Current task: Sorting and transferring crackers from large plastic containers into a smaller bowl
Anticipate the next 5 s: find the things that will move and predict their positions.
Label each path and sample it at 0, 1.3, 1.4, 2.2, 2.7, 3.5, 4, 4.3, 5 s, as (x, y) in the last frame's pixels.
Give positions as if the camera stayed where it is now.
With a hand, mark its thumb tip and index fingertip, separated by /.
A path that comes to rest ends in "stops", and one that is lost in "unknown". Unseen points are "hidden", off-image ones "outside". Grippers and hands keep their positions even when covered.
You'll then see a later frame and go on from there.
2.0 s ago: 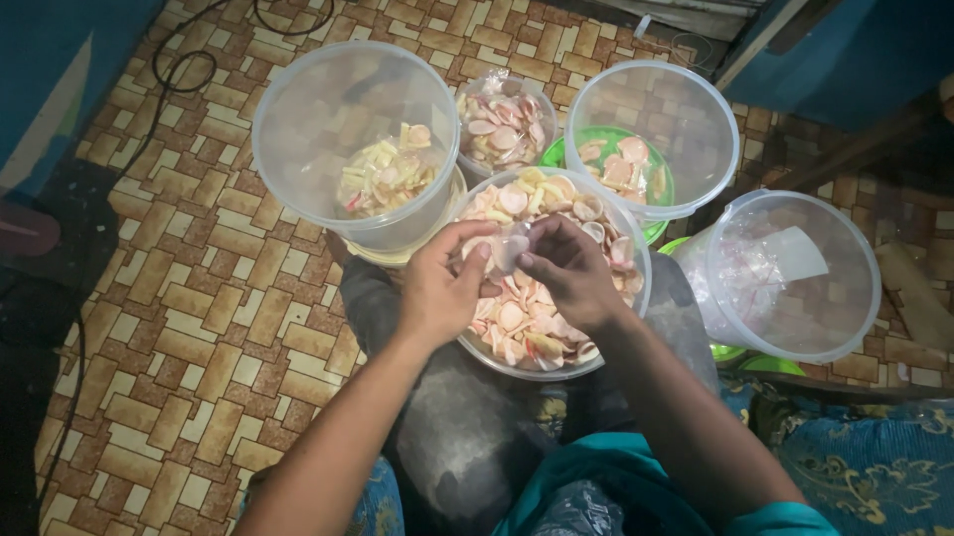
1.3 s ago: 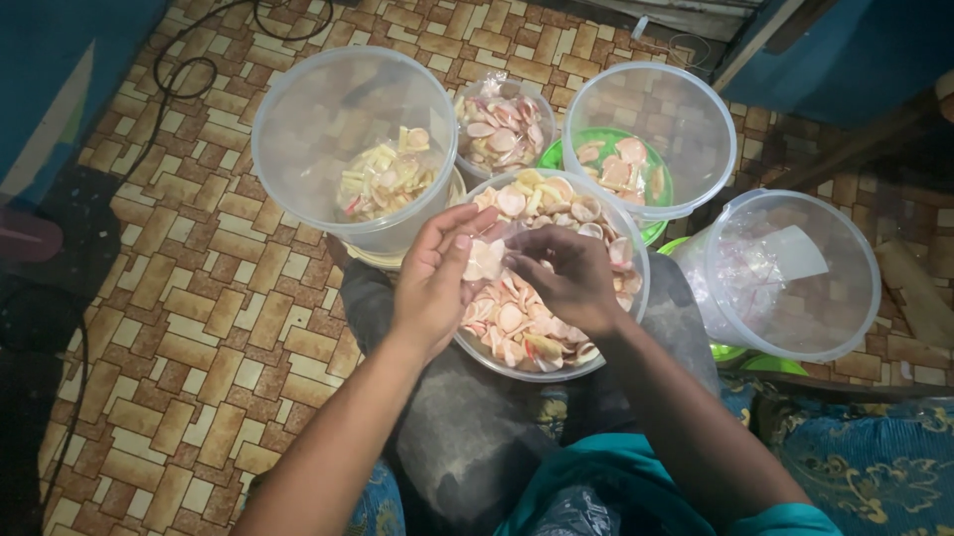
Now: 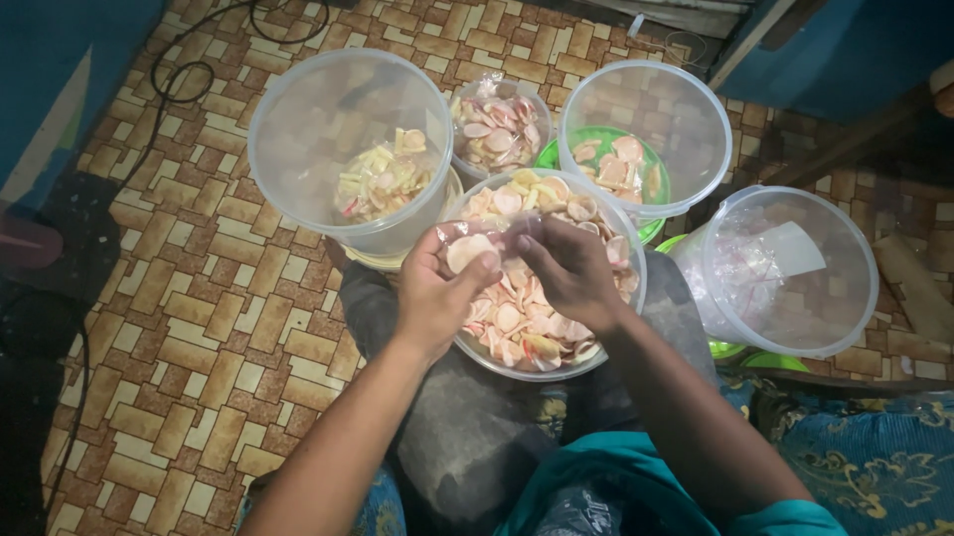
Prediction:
small clear plastic bag with crackers: (480, 246) (427, 225) (426, 224) (432, 230) (436, 237) (455, 248) (478, 256) (485, 260) (485, 261)
yellow stick cracker: hidden hidden hidden hidden (539, 232) (530, 241) (519, 230) (504, 233) (498, 242)
left hand: (493, 257)/(476, 228) (437, 226)/(423, 207) (437, 226)/(423, 208) (443, 225)/(430, 208) (454, 237)/(438, 206) (472, 256)/(458, 219) (480, 253)/(474, 225) (473, 244)/(476, 226) (488, 254)/(479, 224)
right hand: (510, 239)/(499, 246) (534, 270)/(531, 262) (532, 271)/(532, 266) (551, 259)/(548, 253) (548, 253)/(541, 224) (547, 249)/(543, 233) (542, 239)/(546, 226) (526, 248)/(530, 235) (529, 257)/(541, 240)

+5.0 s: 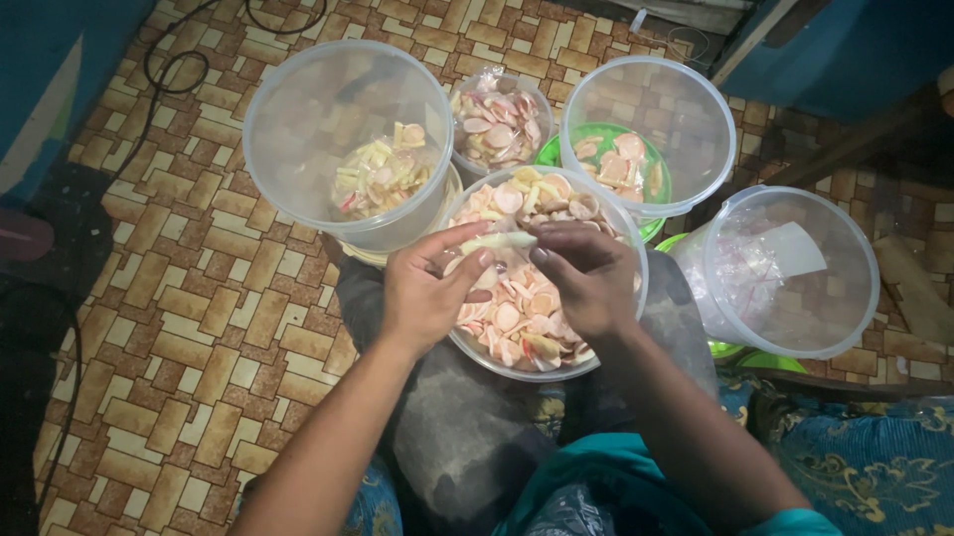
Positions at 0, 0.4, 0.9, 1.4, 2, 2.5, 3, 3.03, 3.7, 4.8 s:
small clear plastic bag with crackers: (486, 261) (488, 267) (483, 289) (480, 284) (487, 268) (494, 256) (487, 249) (484, 246) (457, 235) (459, 238)
yellow stick cracker: (499, 241) (495, 248) (501, 253) (489, 253) (476, 252) (487, 241) (464, 235) (459, 232) (431, 229) (434, 232)
left hand: (490, 254)/(480, 222) (503, 259)/(493, 229) (491, 245)/(496, 229) (484, 241)/(487, 229) (495, 261)/(482, 210) (484, 251)/(473, 223) (475, 249)/(466, 218) (471, 247)/(462, 217) (448, 235)/(446, 217) (458, 232)/(456, 226)
right hand: (531, 256)/(544, 240) (510, 264)/(534, 235) (500, 265)/(522, 240) (501, 270)/(511, 253) (509, 250)/(537, 218) (523, 246)/(556, 210) (574, 230)/(595, 183) (583, 223)/(599, 180) (568, 280)/(572, 271) (574, 262)/(576, 259)

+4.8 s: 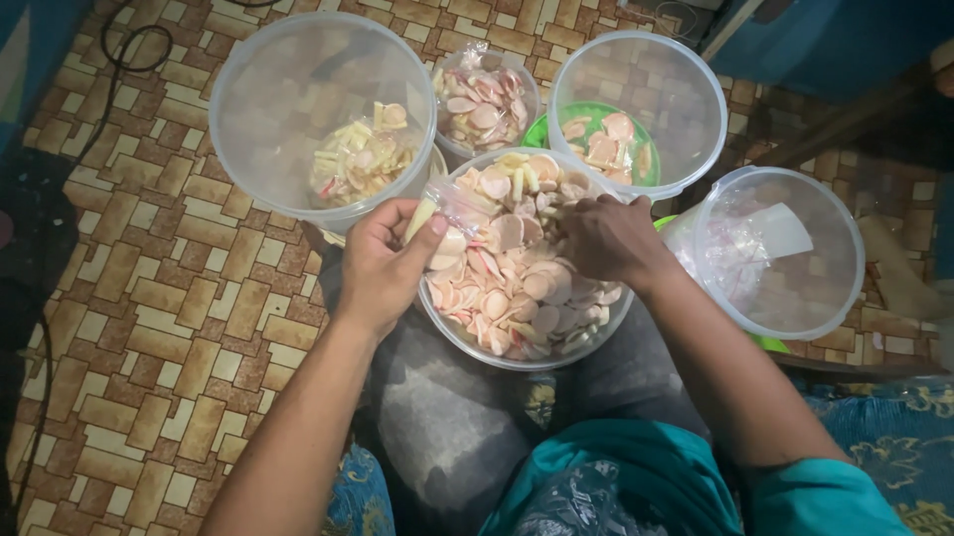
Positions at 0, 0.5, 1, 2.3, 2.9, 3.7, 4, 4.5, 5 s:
small clear plastic bag with crackers: (446, 225) (444, 225) (443, 225) (473, 241) (447, 234) (440, 236) (444, 235) (452, 236) (456, 241)
yellow stick cracker: (419, 219) (418, 219) (418, 219) (445, 234) (420, 230) (413, 231) (418, 233) (426, 236) (434, 239)
yellow stick cracker: hidden hidden hidden hidden hidden hidden hidden (501, 202) (468, 224)
left hand: (444, 218)/(442, 212) (443, 221)/(441, 215) (442, 221)/(439, 213) (470, 239)/(460, 212) (449, 233)/(435, 205) (444, 220)/(436, 207) (453, 230)/(439, 202) (463, 240)/(449, 208) (470, 245)/(457, 215)
right hand: (564, 246)/(565, 243) (570, 236)/(565, 236) (559, 240)/(563, 229) (502, 236)/(507, 209) (585, 248)/(579, 238) (542, 210)/(540, 199) (525, 204)/(522, 191) (517, 207)/(512, 186) (491, 225)/(490, 228)

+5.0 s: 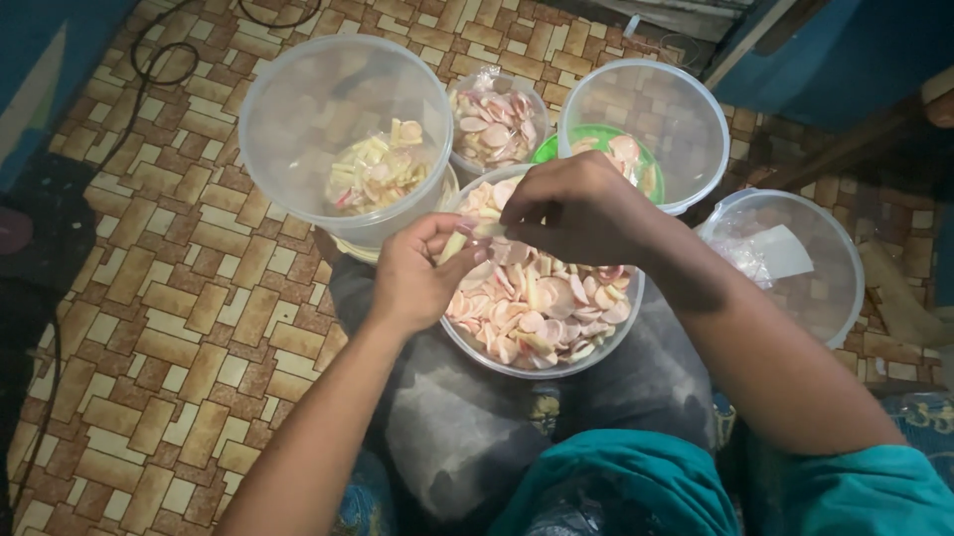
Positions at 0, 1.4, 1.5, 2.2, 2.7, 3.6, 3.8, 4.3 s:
left hand: (486, 253)/(475, 224) (472, 233)/(471, 216) (477, 233)/(476, 218) (496, 245)/(486, 232) (498, 238)/(486, 230) (476, 236)/(462, 205) (486, 254)/(465, 208) (475, 235)/(474, 213)
right hand: (510, 231)/(509, 233) (511, 247)/(512, 234) (512, 248)/(515, 239) (508, 263)/(519, 256) (503, 258)/(507, 253) (499, 261)/(506, 248) (500, 244)/(509, 234) (495, 250)/(499, 238)

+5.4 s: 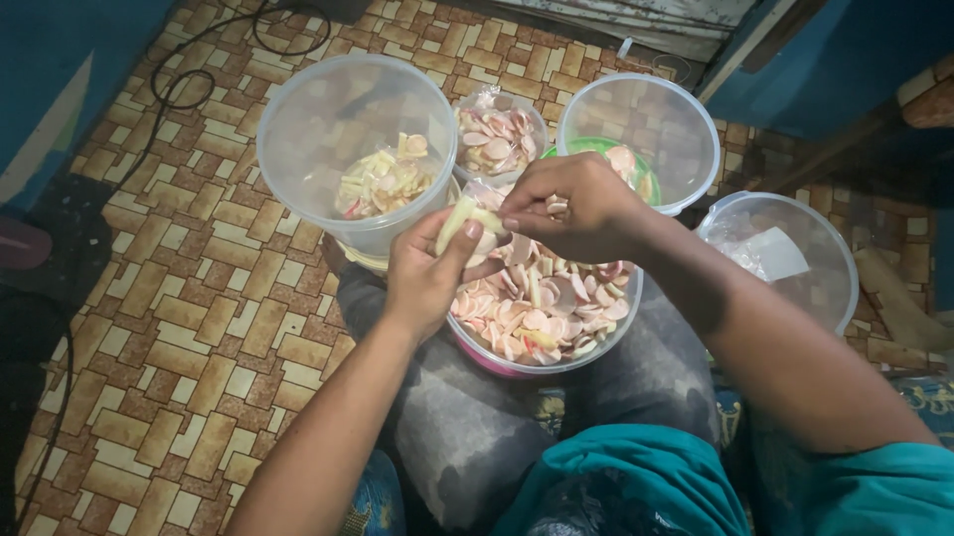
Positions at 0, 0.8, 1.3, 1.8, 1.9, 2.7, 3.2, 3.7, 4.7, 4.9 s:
small clear plastic bag with crackers: (474, 228) (489, 241) (506, 283) (504, 288) (503, 288) (519, 286) (527, 280) (510, 294) (523, 308) (522, 330)
left hand: (476, 222)/(476, 207) (476, 216)/(475, 208) (507, 273)/(514, 267) (509, 279)/(513, 272) (511, 283)/(516, 272) (521, 280)/(520, 276) (512, 272)/(512, 271) (519, 279)/(512, 279) (528, 297)/(531, 293) (537, 305)/(534, 305)
right hand: (503, 225)/(500, 217) (519, 220)/(517, 185) (526, 275)/(525, 258) (533, 277)/(531, 263) (530, 278)/(531, 265) (538, 272)/(541, 282) (570, 246)/(585, 255) (532, 278)/(538, 268) (538, 318)/(545, 273) (560, 296)/(557, 305)

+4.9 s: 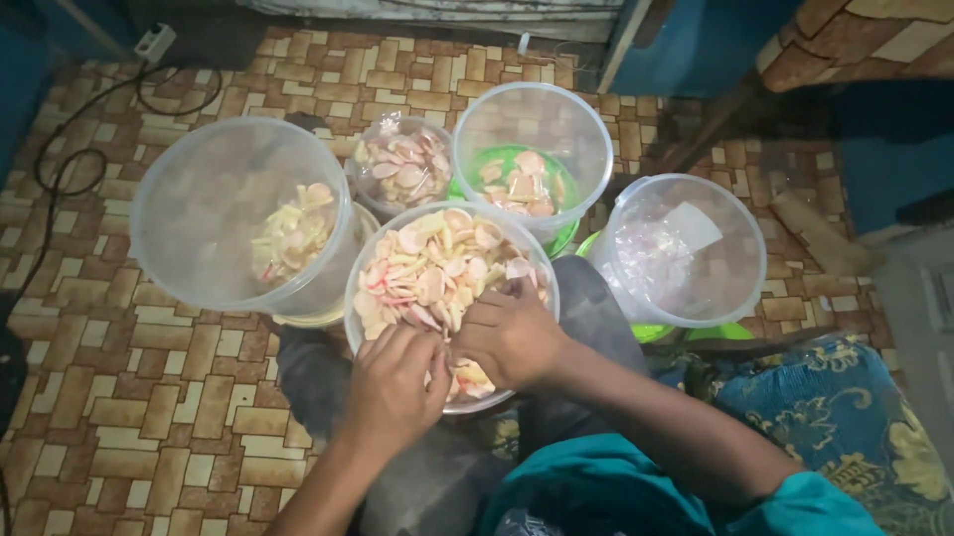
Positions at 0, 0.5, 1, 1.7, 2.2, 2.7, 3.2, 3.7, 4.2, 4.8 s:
small clear plastic bag with crackers: (459, 362) (460, 335) (513, 184) (536, 179) stops
empty small clear plastic bag: hidden hidden hidden hidden (690, 219) (685, 215) (694, 200) (665, 204) (628, 203) (442, 349)
left hand: (439, 356)/(435, 359) (448, 356)/(445, 325) (400, 344)/(394, 283) (924, 406)/(867, 405) (645, 255)/(672, 234) (636, 239)/(649, 238) (671, 208)/(676, 178) (637, 202)/(643, 177) (622, 183)/(613, 186) (426, 344)/(423, 352)
right hand: (462, 340)/(464, 348) (479, 301)/(470, 307) (546, 173)/(537, 167) (714, 201)/(719, 201) (712, 215)/(702, 206) (712, 214)/(705, 204) (719, 208)/(719, 202) (719, 227)/(714, 193) (664, 226)/(668, 223) (459, 351)/(461, 347)

